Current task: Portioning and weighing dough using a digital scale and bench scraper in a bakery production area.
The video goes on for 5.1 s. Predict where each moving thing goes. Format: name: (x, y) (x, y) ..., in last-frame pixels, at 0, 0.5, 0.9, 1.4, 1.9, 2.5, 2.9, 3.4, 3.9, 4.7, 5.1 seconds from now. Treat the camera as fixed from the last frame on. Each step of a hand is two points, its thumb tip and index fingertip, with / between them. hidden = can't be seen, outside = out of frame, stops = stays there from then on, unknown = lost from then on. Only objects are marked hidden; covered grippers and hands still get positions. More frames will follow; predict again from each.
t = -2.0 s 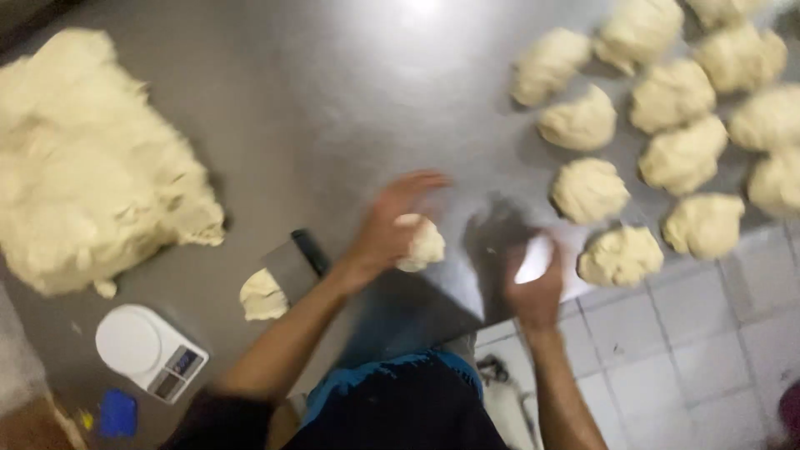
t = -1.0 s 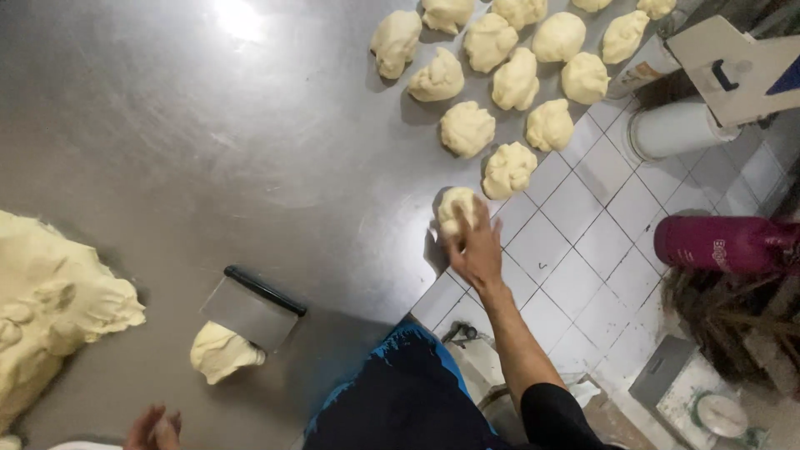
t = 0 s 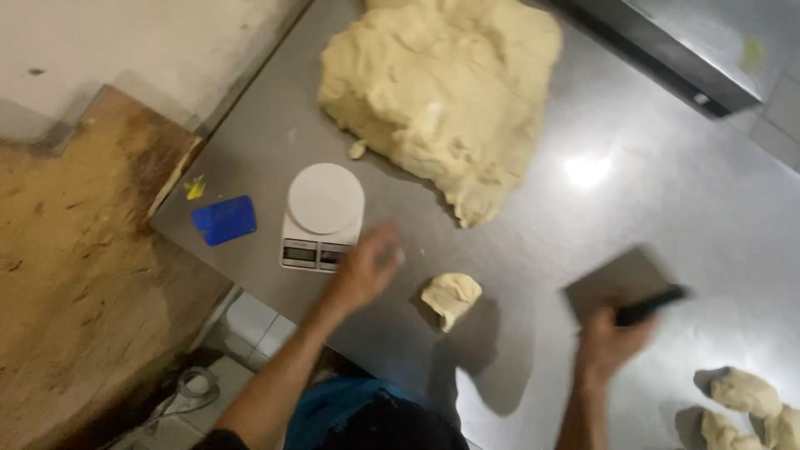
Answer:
metal bench scraper with black handle: (625, 290) (371, 72) (355, 97) (360, 90) (322, 46) (377, 155) (476, 197) (542, 399) (444, 301) (444, 331) (462, 309)
thick dough chunk: hidden hidden (282, 68) (309, 47) (312, 95) (288, 82) (322, 115) (516, 318) (463, 325) (487, 308) (487, 308)
round dough ball: hidden hidden hidden hidden hidden hidden hidden hidden hidden (414, 322) (364, 271)
left hand: (397, 250)/(394, 221) (330, 94)/(312, 89) (287, 90)/(277, 75) (326, 72)/(295, 41) (317, 116)/(307, 93) (300, 97)/(292, 80) (328, 159)/(260, 77) (489, 325)/(489, 273) (416, 343)/(423, 321) (411, 350)/(420, 315) (369, 291)/(362, 259)
right hand: (587, 285)/(611, 279) (354, 74)/(376, 69) (358, 102)/(363, 88) (349, 93)/(363, 84) (312, 41)/(321, 28) (359, 142)/(377, 136) (457, 203)/(482, 189) (561, 380)/(576, 384) (438, 302)/(456, 304) (450, 337)/(467, 336) (456, 309)/(471, 314)

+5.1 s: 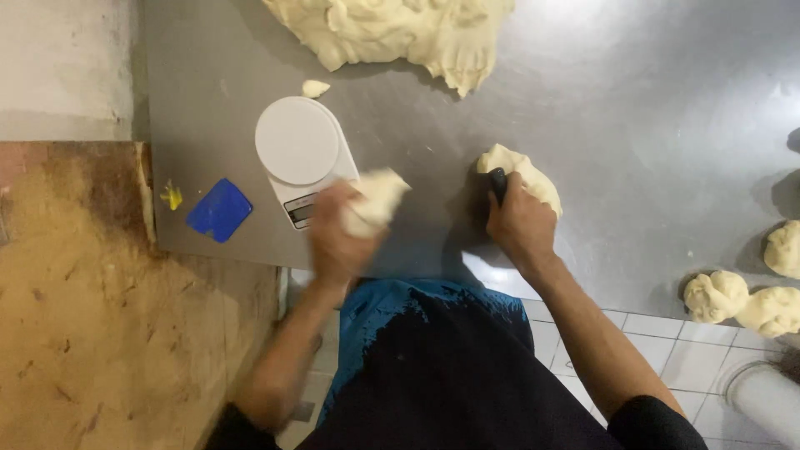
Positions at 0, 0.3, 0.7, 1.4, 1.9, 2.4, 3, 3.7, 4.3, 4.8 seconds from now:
metal bench scraper with black handle: (495, 188) (495, 192) (497, 193) (550, 235) (457, 204) (474, 228) (478, 202) (427, 219) (446, 245) (464, 242)
thick dough chunk: (522, 177) (522, 177) (522, 177) (522, 198) (522, 191) stops
round dough ball: (372, 202) (307, 116) (295, 142) stops
left hand: (387, 220)/(362, 192) (329, 116)/(278, 68) (284, 60)/(281, 50) (489, 189)/(504, 165) (442, 219)/(447, 207) (294, 143)/(281, 119) (462, 213)/(456, 198) (417, 238)/(419, 225) (410, 256)/(408, 245) (334, 174)/(328, 161)
right hand: (489, 193)/(507, 191) (494, 193)/(514, 188) (492, 196)/(511, 192) (553, 232)/(566, 219) (464, 202)/(483, 194) (475, 215)/(495, 207) (481, 203)/(503, 196) (435, 221)/(450, 205) (449, 243)/(464, 232) (464, 239)/(485, 230)

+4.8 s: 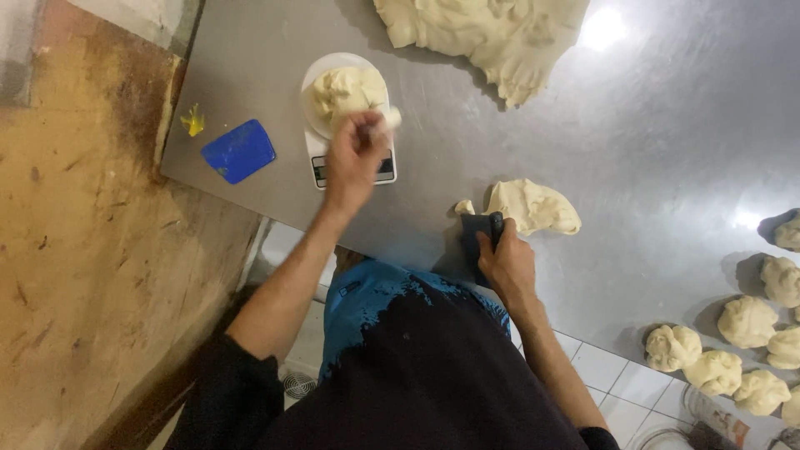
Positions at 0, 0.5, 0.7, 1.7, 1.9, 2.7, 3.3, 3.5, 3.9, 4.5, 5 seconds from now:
metal bench scraper with black handle: (481, 238) (487, 237) (515, 234) (509, 226) (487, 206) (474, 201) stops
round dough ball: (346, 94) (346, 94) (346, 94) (346, 94) (354, 95) (338, 68) (330, 91) (330, 91) (330, 91) (333, 95) (351, 90)
left hand: (384, 137)/(380, 123) (430, 185)/(433, 162) (464, 221)/(475, 207) (352, 95)/(336, 63) (354, 95)/(339, 47) (345, 78)/(350, 63) (315, 32)/(332, 21) (285, 36)/(303, 29) (270, 80)/(272, 52) (343, 107)/(309, 42) (349, 95)/(356, 76)
right hand: (479, 236)/(500, 232) (484, 237)/(502, 233) (511, 225)/(531, 226) (507, 216)/(528, 219) (485, 169)/(507, 149) (414, 38)/(408, 44) (313, 26)/(310, 1) (284, 40)/(276, 4) (411, 3)/outside (342, 96)/(343, 73) outside

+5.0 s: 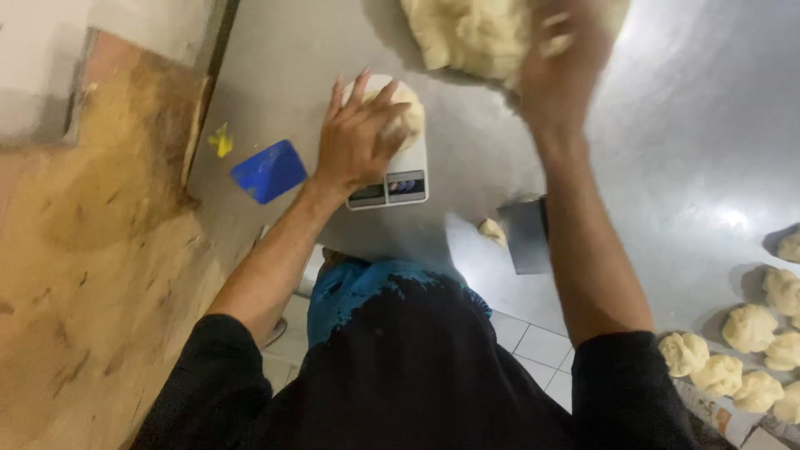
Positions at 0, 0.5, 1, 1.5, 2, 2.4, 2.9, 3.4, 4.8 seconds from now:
round dough ball: (395, 117) (383, 122) (383, 122) (383, 122) (384, 122) (383, 123) (383, 123) (383, 123) (735, 319)
left hand: (397, 125)/(405, 106) (306, 183)/(310, 168) (300, 222)/(304, 209) (342, 186)/(304, 157) (400, 122)/(397, 93) (393, 115)/(380, 79) (304, 123)/(300, 100) (308, 127)/(309, 106) (440, 215)/(418, 169)
right hand: (507, 39)/(500, 23) (519, 52)/(519, 33) (519, 66)/(514, 54) (458, 98)/(464, 81) (408, 122)/(407, 114) (511, 56)/(537, 25) (492, 66)/(506, 44) (491, 68)/(502, 47) (727, 313)/(759, 318)

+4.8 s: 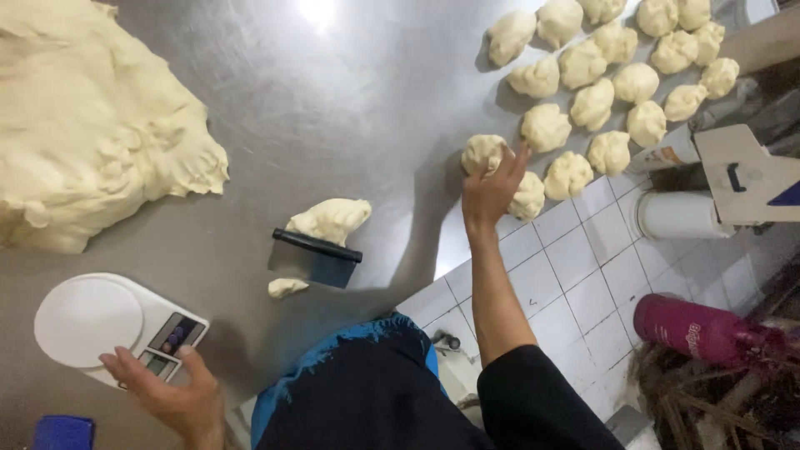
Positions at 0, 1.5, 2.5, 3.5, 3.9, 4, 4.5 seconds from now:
metal bench scraper with black handle: (314, 259) (355, 220) (304, 276) (309, 274) (270, 254) (305, 274) (340, 286)
thick dough chunk: (330, 219) (325, 232) (123, 322) (72, 313) stops
small dough offcut: hidden hidden (285, 263) (275, 274) (257, 280) stops
left hand: (187, 344)/(115, 343) (325, 265)/(311, 229) (123, 353)/(76, 335) (295, 313)/(281, 294) (272, 329)/(259, 314) (233, 332)/(218, 320) (77, 366)/(23, 356)
right hand: (482, 154)/(500, 135) (348, 238)/(366, 222) (285, 303)/(293, 281) (290, 299)/(302, 280) (266, 291)/(273, 278) (281, 298)/(292, 286) (314, 304)/(327, 287)

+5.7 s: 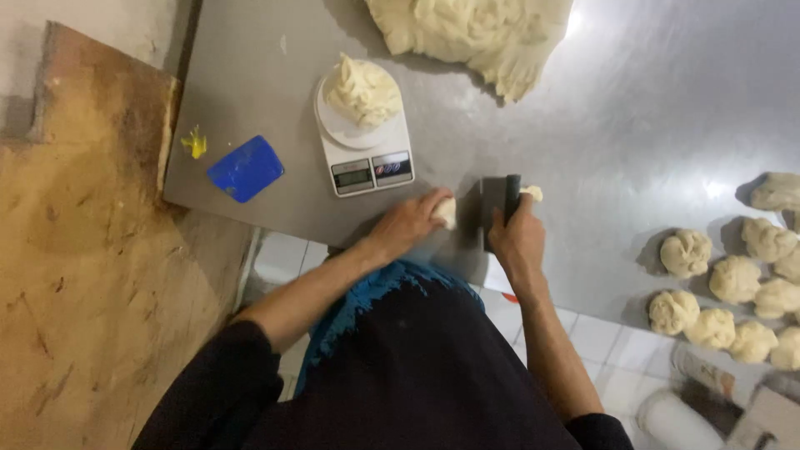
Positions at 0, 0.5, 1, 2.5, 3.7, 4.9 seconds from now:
metal bench scraper with black handle: (500, 210) (483, 222) (553, 218) (523, 250) (516, 192) (497, 195)
small dough offcut: (530, 194) (530, 194) (530, 194) (472, 186) (464, 193) (464, 193)
left hand: (448, 222)/(450, 202) (380, 129)/(377, 106) (468, 187)/(486, 151) (509, 203)/(522, 188) (259, 74)/(262, 62) (364, 87)/(356, 43)
right hand: (492, 211)/(513, 203) (484, 223)/(502, 223) (554, 216)/(573, 216) (524, 265)/(537, 263) (513, 197)/(527, 192) (379, 84)/(385, 78)

